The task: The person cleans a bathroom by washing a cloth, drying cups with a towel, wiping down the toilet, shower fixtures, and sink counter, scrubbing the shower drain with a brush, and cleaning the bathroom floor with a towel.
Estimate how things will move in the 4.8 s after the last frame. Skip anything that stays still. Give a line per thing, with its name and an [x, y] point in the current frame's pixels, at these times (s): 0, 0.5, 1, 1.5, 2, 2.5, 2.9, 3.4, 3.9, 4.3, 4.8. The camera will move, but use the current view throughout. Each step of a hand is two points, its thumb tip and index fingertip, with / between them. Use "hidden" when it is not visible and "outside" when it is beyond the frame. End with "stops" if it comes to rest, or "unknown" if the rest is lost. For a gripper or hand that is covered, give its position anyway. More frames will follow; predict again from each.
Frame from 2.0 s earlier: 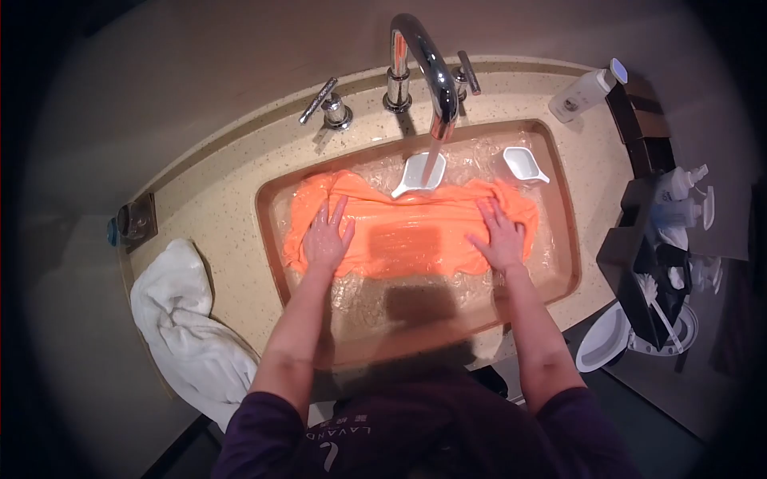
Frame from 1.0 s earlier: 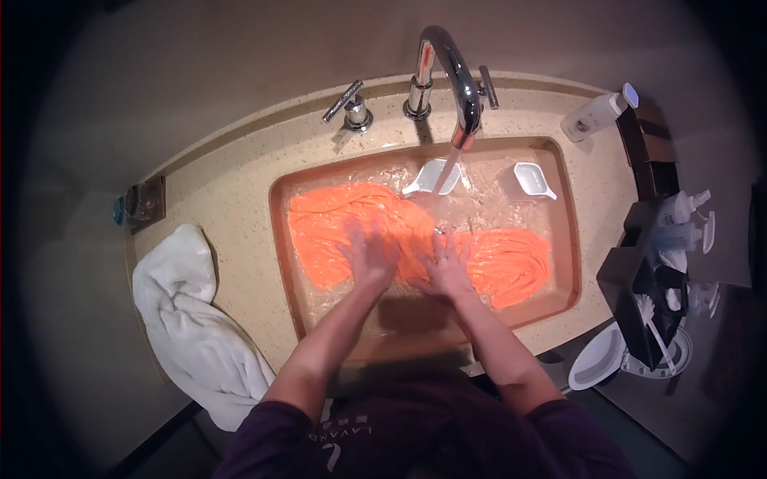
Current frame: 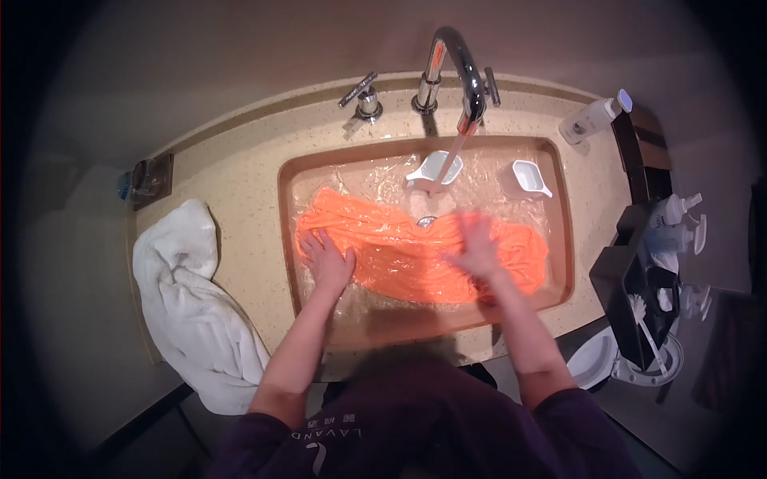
orange cloth: [417, 255] [442, 234] [450, 232] [468, 255] [462, 260] [455, 251] [476, 251] [454, 256] [503, 279] [460, 294] [436, 284]
left hand: [350, 252]/[319, 231] [386, 270]/[377, 254] [411, 242]/[434, 258] [442, 262]/[466, 276] [438, 268]/[474, 278] [463, 277]/[457, 258] [458, 258]/[487, 262] [450, 275]/[458, 260] [494, 285]/[496, 266] [482, 363]/[481, 356] [464, 331]/[463, 329]
right hand: [444, 257]/[460, 218] [425, 269]/[430, 242] [476, 270]/[465, 267] [504, 228]/[503, 207] [482, 222]/[459, 211] [457, 223]/[470, 199] [541, 219]/[510, 191] [449, 243]/[459, 237] [487, 230]/[486, 229] [422, 290]/[421, 296] [419, 280]/[414, 287]

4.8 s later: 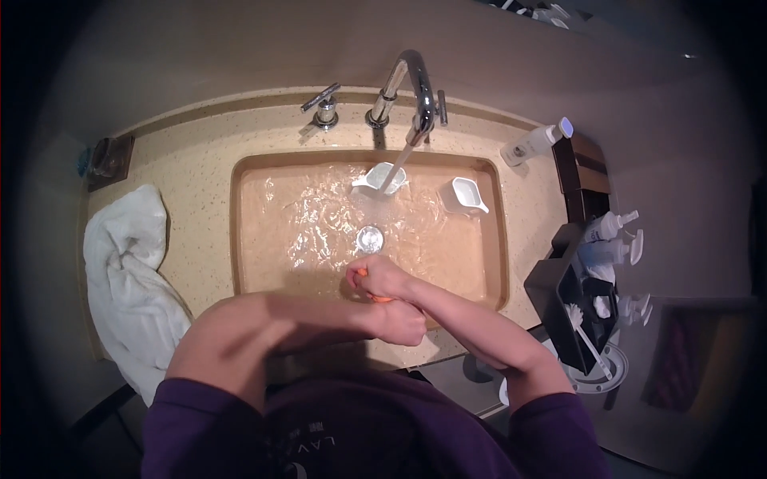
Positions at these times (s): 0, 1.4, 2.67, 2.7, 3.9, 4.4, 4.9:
orange cloth: [374, 291] [547, 234] stops
white towel: [129, 285] [129, 285] [219, 378] [221, 380] [480, 464] [429, 447] [441, 347]
left hand: [403, 334]/[402, 332] [187, 188]/[159, 151] [227, 428]/[218, 420] [222, 422]/[218, 417] [366, 447]/[376, 432] [431, 397]/[433, 394] [350, 247]/[344, 233]
right hand: [359, 282]/[354, 288] [479, 270]/[475, 258] [292, 331]/[263, 316] [289, 341]/[261, 323] [545, 470]/[554, 439] [510, 404]/[502, 370] [376, 340]/[368, 308]

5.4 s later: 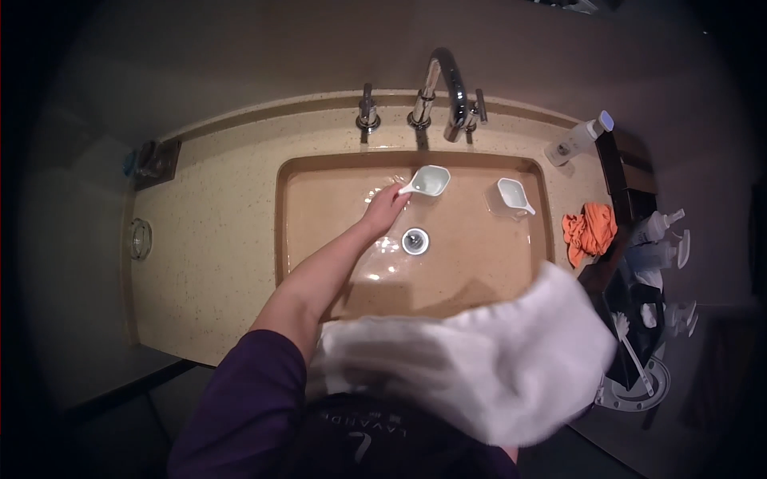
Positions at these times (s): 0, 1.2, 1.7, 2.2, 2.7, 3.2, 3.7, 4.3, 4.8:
white towel: [497, 359] [481, 392] [539, 431] [492, 395] [453, 368] [422, 398] [406, 383] [473, 386] [464, 355]
white mug: [429, 182] [482, 383] [641, 387] [473, 362] [449, 332] [390, 437] [394, 366] [440, 395] [385, 289]
left hand: [409, 195]/[405, 194] [503, 359]/[475, 353] [416, 384]/[414, 346] [469, 393]/[475, 364] [407, 319]/[388, 280] [362, 393]/[384, 390] [377, 308]/[396, 330] [424, 345]/[449, 326] [352, 297]/[378, 299]
right hand: [438, 339]/[432, 309] [472, 376]/[460, 342] [645, 403]/[661, 352] [552, 303]/[518, 282] [492, 313]/[489, 283] [427, 458]/[392, 426] [406, 408]/[386, 378] [508, 346]/[451, 327] [427, 391]/[430, 351]

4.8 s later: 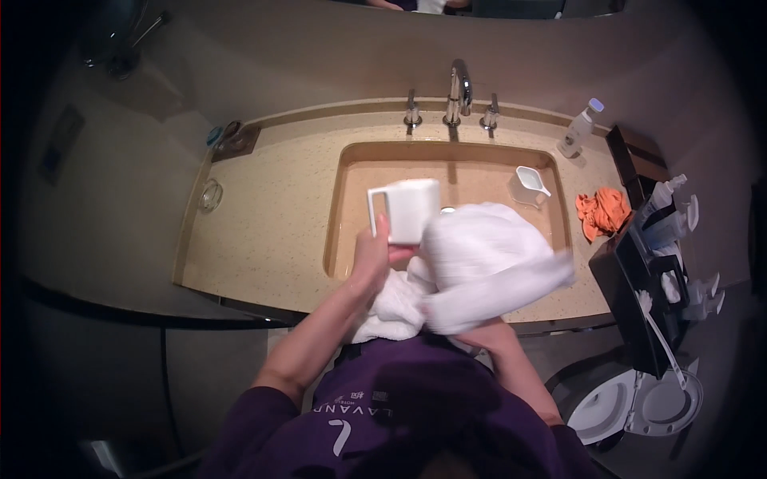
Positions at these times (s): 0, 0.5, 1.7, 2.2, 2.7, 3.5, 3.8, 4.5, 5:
white towel: [473, 269] [442, 290] hidden hidden hidden [483, 310] [485, 296] [445, 243] [440, 248]
white mug: [411, 211] [308, 224] [219, 228] stops
white mug: [529, 184] [529, 184] [529, 184] [514, 186] [402, 174] [530, 272] [576, 320] [519, 311] [449, 221]
left hand: [385, 220]/[407, 230] [276, 224]/[286, 226] [432, 189]/[435, 192] [525, 194]/[521, 200] [440, 178]/[436, 177] [550, 277]/[545, 260] [441, 245]/[437, 226] [331, 259]/[408, 247] [441, 256]/[415, 225]
right hand: [439, 308]/[445, 270] [514, 267]/[488, 247] unknown

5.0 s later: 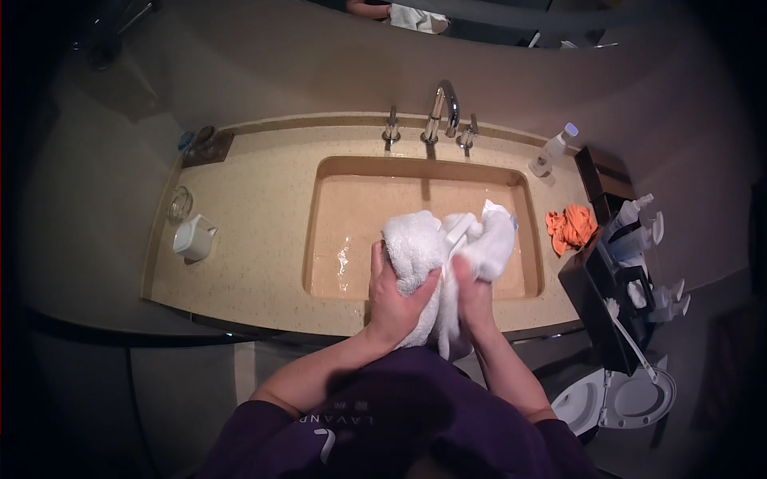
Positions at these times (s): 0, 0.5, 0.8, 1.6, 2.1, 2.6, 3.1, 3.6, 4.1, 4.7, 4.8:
white towel: [434, 269] [344, 327] [354, 316] [370, 311] [396, 280] [352, 312] [356, 312] [473, 311] [527, 405] outside outside
white mug: [449, 245] [352, 315] [310, 304] [358, 262] [353, 275] [260, 217] [220, 213] stops
left hand: [437, 278]/[411, 247] [278, 358]/[267, 345] [291, 284]/[297, 279] [353, 229]/[356, 250] [308, 227]/[327, 235] [241, 194]/[251, 196] [221, 205]/[223, 194] [349, 327]/[373, 299] [426, 355]/[423, 326] [596, 456]/[591, 454] [536, 470]/[532, 463]
right hand: [452, 261]/[454, 245] [367, 277]/[369, 269] [338, 316]/[336, 288] [365, 308]/[352, 293] [402, 250]/[385, 239] [376, 288]/[364, 293] [390, 291]/[372, 298] [475, 305]/[456, 293] [584, 456]/[590, 421] outside unknown

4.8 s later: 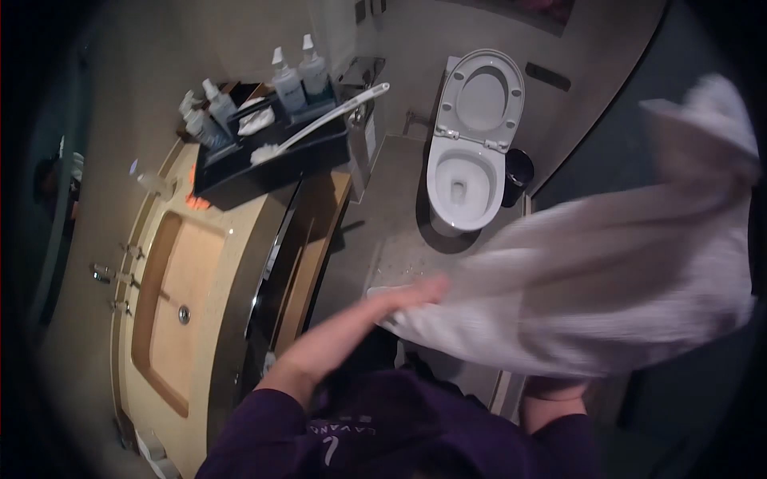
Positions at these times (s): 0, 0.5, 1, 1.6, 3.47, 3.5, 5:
white towel: [599, 275] [489, 223] [430, 179] [531, 216] [510, 175] [514, 175] [472, 149]
white toilet seat and lid: [483, 97] [483, 97] [483, 97] [483, 97] [483, 97] [483, 97] [489, 178]
left hand: [447, 289]/[449, 285] [422, 228]/[417, 236] [428, 194]/[417, 213] [547, 207]/[539, 227] [541, 184]/[536, 202] [544, 187]/[538, 204] [468, 207]/[453, 202]
right hand: [694, 247]/[675, 189] [558, 195]/[554, 208] [431, 167]/[458, 164] [514, 205]/[505, 207] [492, 161]/[481, 158] [497, 163]/[488, 161] [464, 145]/[460, 136]

